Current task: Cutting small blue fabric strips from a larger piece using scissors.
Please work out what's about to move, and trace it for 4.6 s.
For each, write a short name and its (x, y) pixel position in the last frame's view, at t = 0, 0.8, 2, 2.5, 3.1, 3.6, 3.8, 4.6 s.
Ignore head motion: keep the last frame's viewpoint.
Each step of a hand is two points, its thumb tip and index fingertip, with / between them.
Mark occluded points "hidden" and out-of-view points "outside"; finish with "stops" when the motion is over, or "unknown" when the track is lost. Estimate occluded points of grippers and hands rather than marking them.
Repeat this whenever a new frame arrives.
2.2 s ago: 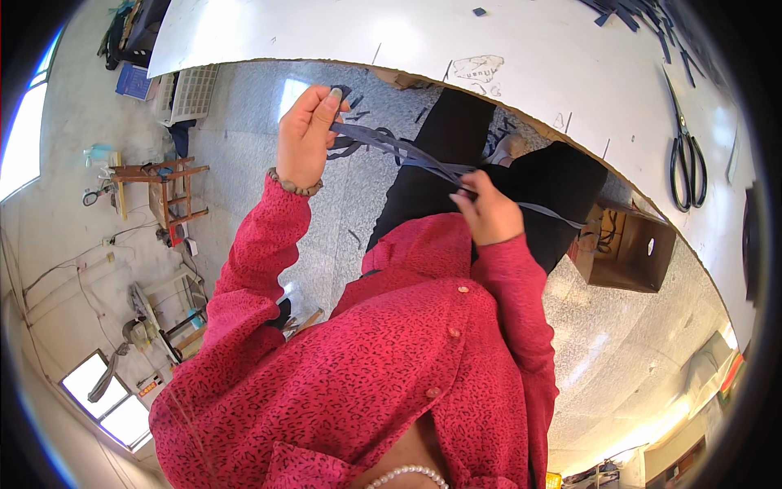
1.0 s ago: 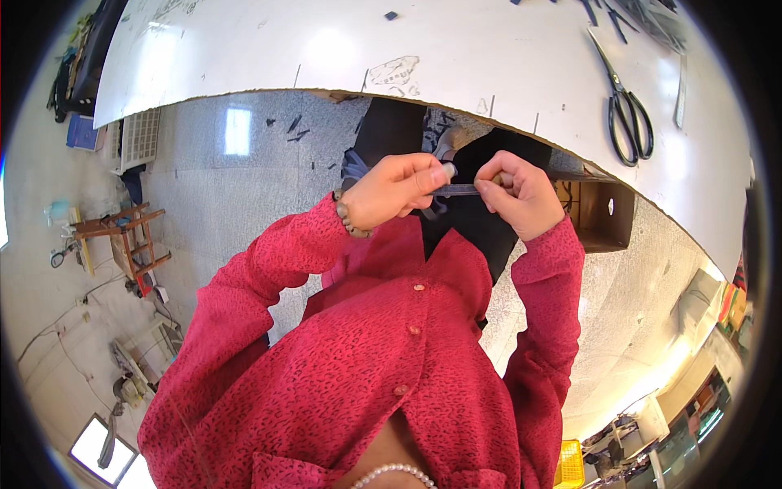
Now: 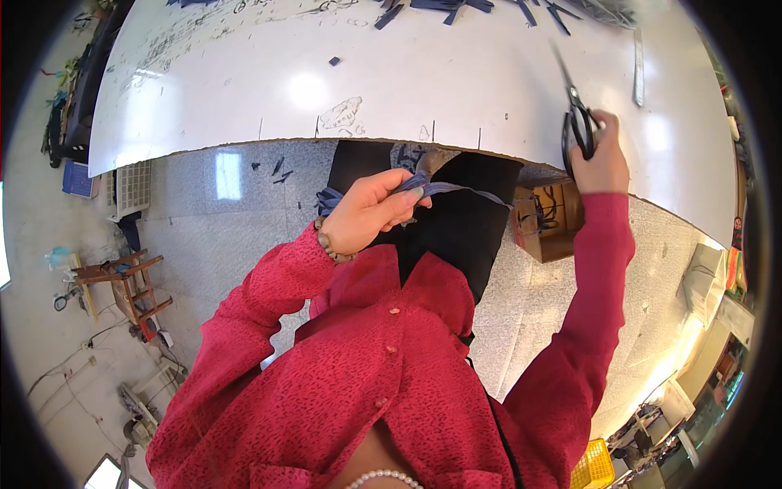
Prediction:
black-handled scissors: (575, 110) (459, 265) (484, 262) (562, 83) stops
bundle of long blue fabric strips: (413, 185) (425, 202) (428, 211) (420, 205) (419, 185) (426, 192) (423, 178) (428, 181)
left hand: (415, 194)/(426, 205) (430, 209)/(434, 215) (434, 223)/(436, 231) (431, 219)/(433, 224) (419, 192)/(427, 200) (428, 192)/(436, 184) (421, 192)/(435, 193) (426, 185)/(446, 186)
right hand: (585, 153)/(591, 117) (459, 293)/(451, 263) (491, 300)/(478, 266) (574, 126)/(583, 117) (466, 214)/(467, 219) (467, 209)/(472, 206) (447, 209)/(452, 204) (433, 205)/(436, 202)

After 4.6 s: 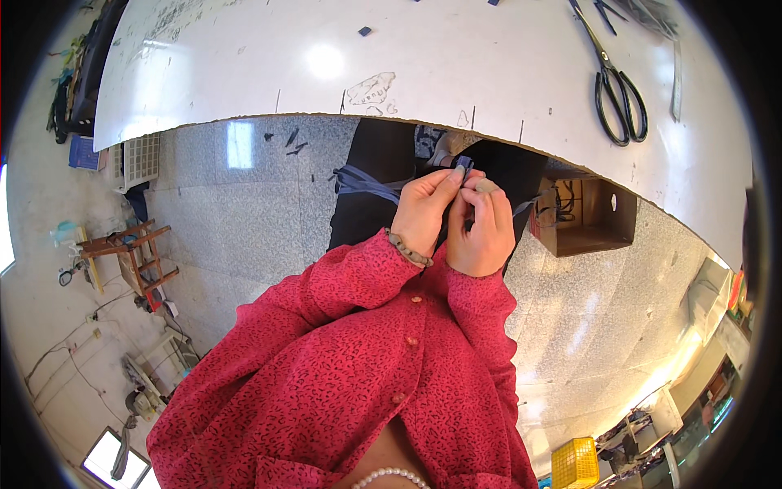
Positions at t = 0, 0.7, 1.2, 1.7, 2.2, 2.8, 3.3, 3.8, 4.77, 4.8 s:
bundle of long blue fabric strips: (459, 169) (445, 163) (288, 182) (217, 192) (348, 198) (246, 188) (217, 193) (307, 180) (454, 198) (456, 195)
left hand: (457, 173)/(478, 176) (450, 165)/(471, 174) (206, 131)/(216, 130) (105, 189)/(105, 191) (327, 199)/(338, 218) (182, 162)/(189, 168) (146, 179)/(147, 185) (238, 156)/(251, 145) (459, 205)/(455, 218) (460, 204)/(456, 215)
right hand: (463, 195)/(467, 193) (455, 201)/(462, 191) (385, 239)/(396, 231) (414, 254)/(423, 249) (334, 237)/(343, 227) (403, 235)/(415, 232) (423, 235)/(433, 233) (438, 237)/(445, 237) (491, 210)/(497, 208) (492, 209)/(497, 206)

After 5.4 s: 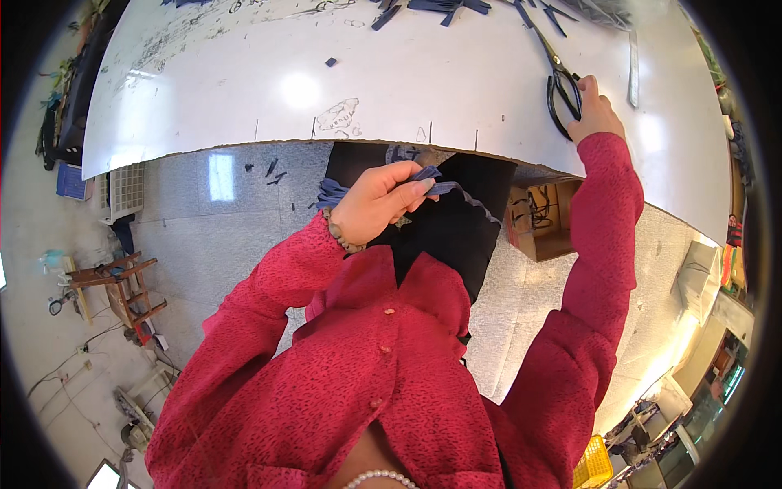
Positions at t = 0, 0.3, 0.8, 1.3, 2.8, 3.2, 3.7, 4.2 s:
black-handled scissors: (558, 76) (574, 99) (484, 267) (473, 261) (540, 103) (563, 107) stops
bundle of long blue fabric strips: (425, 178) (426, 178) (426, 166) (441, 185) (459, 165) (543, 92) (517, 101) (499, 141)
single long blue fabric strip: hidden hidden hidden hidden (497, 210) (562, 161) (626, 113) (620, 67)
left hand: (425, 185)/(432, 199) (426, 182)/(434, 196) (430, 176)/(438, 184) (447, 194)/(459, 186) (462, 169)/(471, 180) (537, 97)/(546, 116) (596, 77)/(583, 82) (602, 46)/(589, 40)
right hand: (582, 123)/(583, 87) (577, 150)/(588, 109) (488, 314)/(460, 267) (482, 292)/(457, 261) (542, 129)/(559, 110) (559, 155)/(545, 166) (636, 124)/(634, 132) (644, 85)/(643, 93)

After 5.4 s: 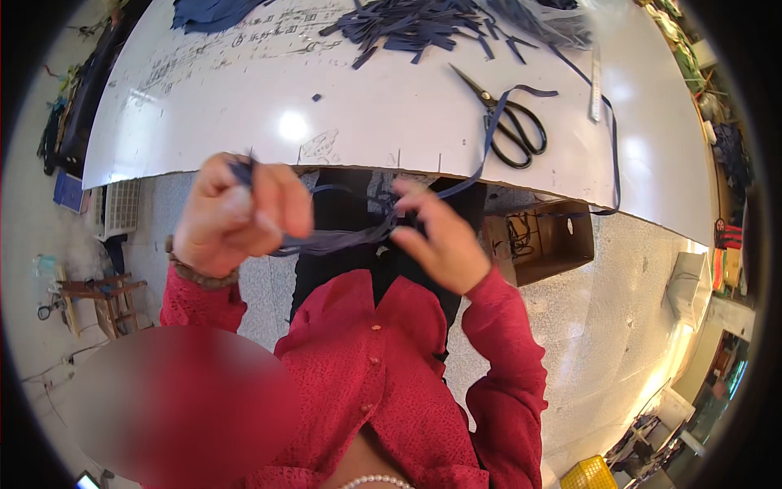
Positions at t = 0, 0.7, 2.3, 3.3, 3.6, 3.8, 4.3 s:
bundle of long blue fabric strips: (312, 232) (363, 222) (402, 217) (387, 199) (395, 210) (394, 213) (383, 189)
left hand: (230, 194)/(260, 233) (362, 230)/(370, 241) (384, 230)/(386, 225) (379, 211)/(380, 211) (381, 219)/(383, 217) (387, 224)/(389, 209) (373, 208)/(366, 190)
right hand: (399, 233)/(406, 207) (388, 236)/(393, 219) (400, 218)/(403, 211) (391, 232)/(399, 213) (397, 222)/(415, 199) (405, 216)/(422, 195) (416, 193)/(427, 170)

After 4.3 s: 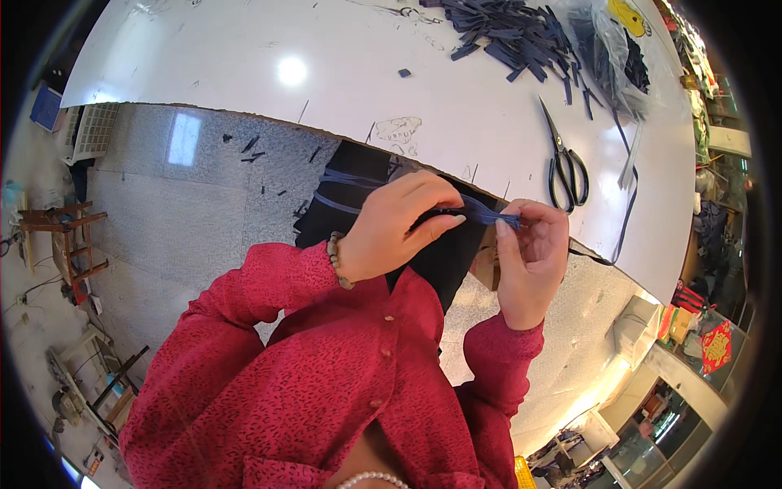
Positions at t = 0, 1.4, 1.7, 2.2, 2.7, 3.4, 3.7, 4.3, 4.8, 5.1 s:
black-handled scissors: (562, 155) (562, 155) (562, 155) (562, 155) (562, 155) (562, 155) (562, 155) (559, 159) (464, 256) (456, 252)
bundle of long blue fabric strips: (470, 210) (509, 211) (511, 219) (502, 201) (460, 195) (474, 180) stops
left hand: (452, 224)/(451, 204) (490, 209)/(497, 198) (490, 218)/(495, 215) (467, 199)/(477, 195) (431, 185)/(431, 184) (454, 172)/(447, 173) (449, 170)/(442, 172) (452, 169)/(442, 171) (455, 173)/(445, 176) (455, 172)/(446, 177)
right hand: (503, 227)/(521, 210) (519, 225)/(533, 211) (523, 231)/(537, 221) (518, 216)/(533, 206) (485, 216)/(501, 206) (497, 201)/(507, 196) (560, 206)/(573, 200) (567, 187)/(577, 165) (452, 280)/(450, 258) (439, 275)/(443, 255)

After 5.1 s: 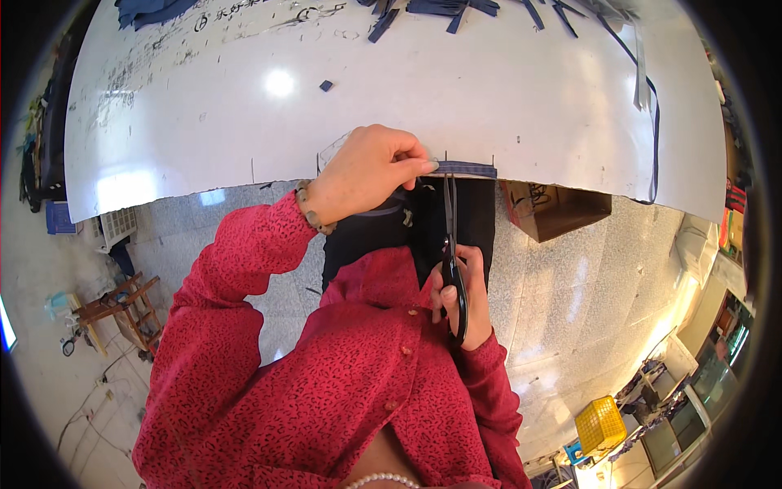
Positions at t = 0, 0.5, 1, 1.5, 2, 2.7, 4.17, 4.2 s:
black-handled scissors: (451, 254) (450, 249) (450, 234) (455, 226) (489, 199) (526, 188) (452, 256) (451, 253)
bundle of long blue fabric strips: (455, 167) (454, 166) (452, 169) (432, 165) (449, 210) (447, 167) stops
left hand: (425, 167)/(420, 172) (425, 165)/(420, 174) (426, 166)/(420, 173) (425, 164)/(417, 172) (432, 210)/(432, 213) (420, 167)/(417, 168) (428, 164)/(423, 173) (428, 163)/(423, 173)
right hand: (437, 285)/(447, 253) (428, 278)/(447, 249) (429, 252)/(447, 233) (439, 243)/(457, 231) (449, 218)/(480, 189) (495, 192)/(524, 179) (436, 275)/(440, 256) (437, 273)/(439, 254)

